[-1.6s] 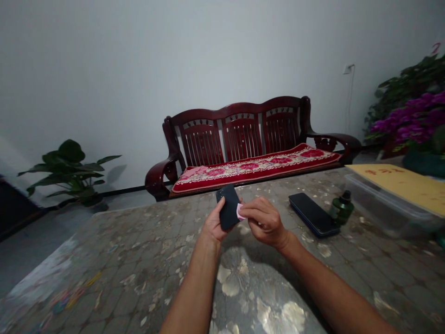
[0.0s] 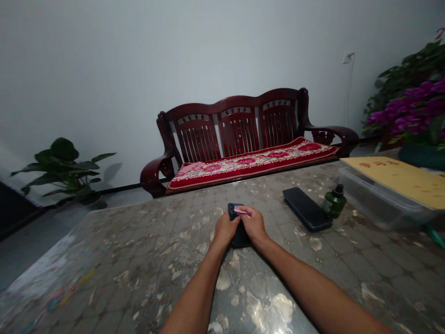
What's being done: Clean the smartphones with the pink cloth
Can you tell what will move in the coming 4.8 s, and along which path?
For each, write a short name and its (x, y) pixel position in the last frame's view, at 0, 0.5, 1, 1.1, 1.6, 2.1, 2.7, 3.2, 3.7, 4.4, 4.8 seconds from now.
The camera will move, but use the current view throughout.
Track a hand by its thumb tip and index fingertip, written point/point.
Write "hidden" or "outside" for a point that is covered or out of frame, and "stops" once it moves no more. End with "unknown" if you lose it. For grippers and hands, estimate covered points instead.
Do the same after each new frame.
left hand: (240, 218)/(236, 214) (242, 223)/(234, 215) (241, 229)/(236, 219) (241, 232)/(237, 223) (238, 252)/(237, 231) (238, 250)/(239, 233) stops
right hand: (238, 212)/(235, 209) (238, 213)/(234, 210) (238, 214)/(234, 209) (239, 213)/(235, 209) (243, 209)/(240, 206) (245, 208)/(234, 211) (245, 211)/(234, 215) (243, 207)/(233, 212) (245, 208)/(235, 213) (241, 205)/(231, 210) (241, 210)/(232, 218)

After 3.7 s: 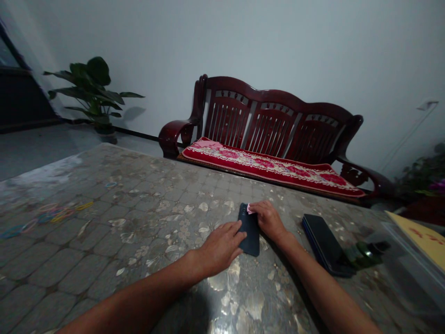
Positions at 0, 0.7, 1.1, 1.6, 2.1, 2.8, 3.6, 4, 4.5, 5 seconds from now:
pink cloth: (250, 209) (246, 206) (244, 212) (248, 211) (245, 219) (250, 212) (253, 216) (252, 241) (265, 227) (269, 226)
left hand: (239, 251)/(245, 238) (240, 253)/(246, 238) (240, 252)/(246, 238) (240, 252)/(246, 238) (241, 252)/(246, 238) (240, 252)/(246, 237) (238, 251)/(244, 237) (236, 250)/(244, 237) (225, 221)/(248, 215) (236, 215)/(257, 216)
right hand: (260, 213)/(247, 213) (255, 207)/(243, 208) (255, 213)/(243, 216) (257, 213)/(245, 214) (255, 221)/(244, 225) (257, 214)/(247, 215) (263, 220)/(249, 218) (263, 247)/(249, 246) (272, 237)/(261, 230) (271, 228)/(265, 226)

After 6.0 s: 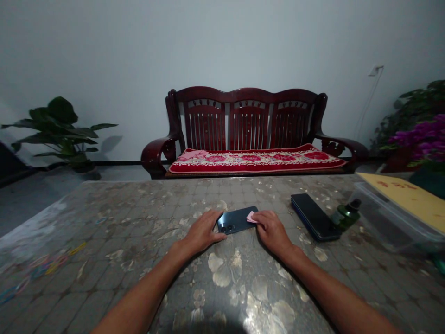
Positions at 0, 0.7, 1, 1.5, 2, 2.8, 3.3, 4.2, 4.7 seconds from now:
pink cloth: (251, 217) (247, 212) (230, 215) (229, 214) (230, 215) (240, 215) (234, 228) (257, 213) (242, 211)
left hand: (223, 236)/(225, 213) (223, 234)/(225, 213) (222, 235)/(224, 209) (222, 235)/(223, 209) (223, 235)/(224, 208) (223, 235)/(225, 209) (223, 234)/(226, 212) (222, 231)/(227, 219) (225, 223)/(228, 220)
right hand: (260, 223)/(249, 219) (254, 216)/(244, 214) (237, 221)/(227, 219) (236, 221)/(226, 218) (237, 223)/(226, 219) (247, 221)/(235, 218) (239, 234)/(230, 231) (268, 221)/(253, 214) (252, 221)/(238, 212)

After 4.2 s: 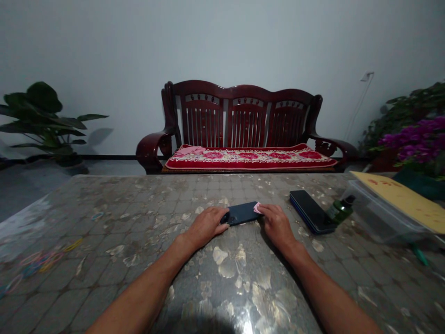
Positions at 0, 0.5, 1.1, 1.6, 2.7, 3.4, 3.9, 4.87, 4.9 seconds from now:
pink cloth: (258, 208) (245, 206) (240, 206) (256, 197) (263, 201) (254, 206) (245, 212) (227, 211) (225, 212)
left hand: (224, 226)/(229, 214) (227, 218)/(229, 215) (226, 214)/(228, 215) (223, 213)/(226, 216) (222, 204)/(222, 216) (228, 231)/(226, 209) (228, 231)/(227, 211) (227, 231)/(227, 202) (227, 231)/(228, 202)
right hand: (268, 216)/(254, 209) (254, 216)/(241, 207) (249, 215)/(237, 206) (267, 206)/(254, 198) (263, 207)/(256, 198) (260, 211)/(249, 204) (253, 217)/(242, 215) (233, 219)/(225, 216) (230, 221)/(223, 217)

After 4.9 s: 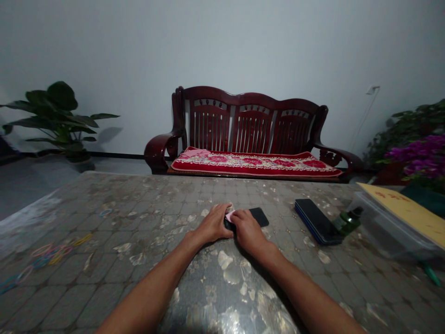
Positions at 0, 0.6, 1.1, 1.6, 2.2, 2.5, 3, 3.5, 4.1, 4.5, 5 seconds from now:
pink cloth: (230, 216) (256, 211) (248, 224) (233, 227) (248, 224) (250, 222) (269, 209) (260, 207) (258, 207) (245, 211) (253, 208)
left hand: (231, 235)/(233, 207) (231, 234)/(232, 208) (230, 233)/(232, 210) (230, 234)/(234, 210) (231, 236)/(236, 217) (231, 235)/(234, 219) (231, 224)/(234, 218) (231, 221)/(230, 219) stops
right hand: (235, 226)/(228, 222) (265, 217)/(254, 212) (257, 232)/(245, 227) (240, 236)/(232, 234) (256, 232)/(245, 227) (259, 230)/(247, 225) (270, 210)/(265, 206) (268, 214)/(257, 207) (264, 216)/(253, 207) (249, 222)/(240, 212) (258, 219)/(248, 208)

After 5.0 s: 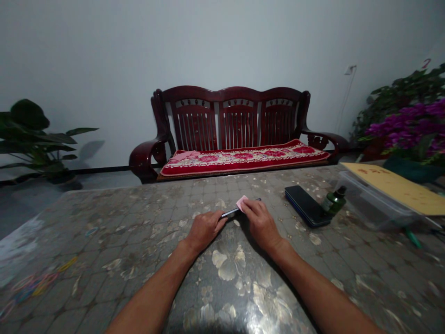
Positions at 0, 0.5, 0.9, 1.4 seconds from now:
pink cloth: (242, 203) (263, 194) (263, 196) (246, 202)
right hand: (248, 213)/(237, 204) (264, 200)/(258, 193) (263, 198)/(260, 193) (255, 210)/(244, 202)

